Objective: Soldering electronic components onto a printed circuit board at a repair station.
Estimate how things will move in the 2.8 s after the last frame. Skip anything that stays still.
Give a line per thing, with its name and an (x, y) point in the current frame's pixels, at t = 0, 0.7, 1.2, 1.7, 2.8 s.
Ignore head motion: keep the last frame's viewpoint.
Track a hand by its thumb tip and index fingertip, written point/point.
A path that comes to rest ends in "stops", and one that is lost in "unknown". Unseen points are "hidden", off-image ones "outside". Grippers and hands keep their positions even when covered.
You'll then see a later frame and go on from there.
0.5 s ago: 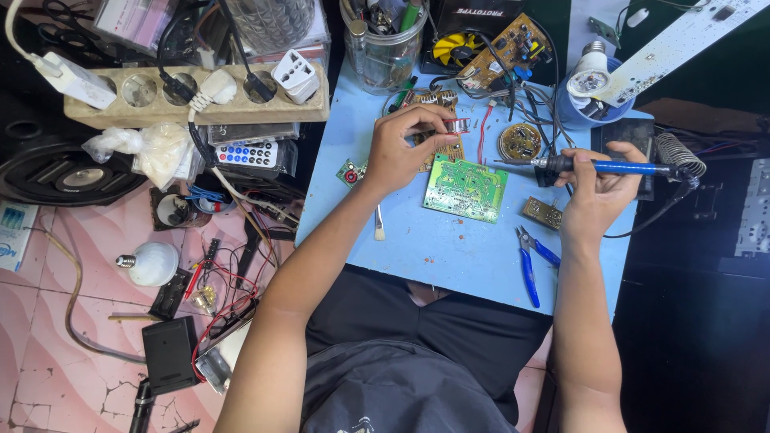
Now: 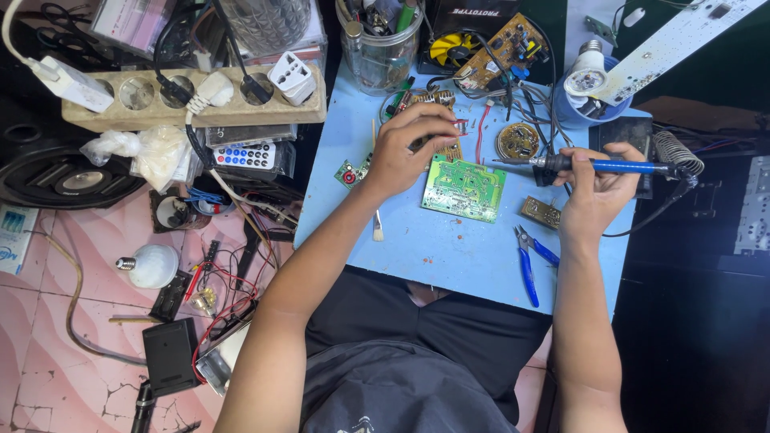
left hand: (453, 138)/(458, 131) (449, 135)/(456, 130) (439, 129)/(460, 124) (450, 132)/(456, 131) (450, 138)/(438, 127)

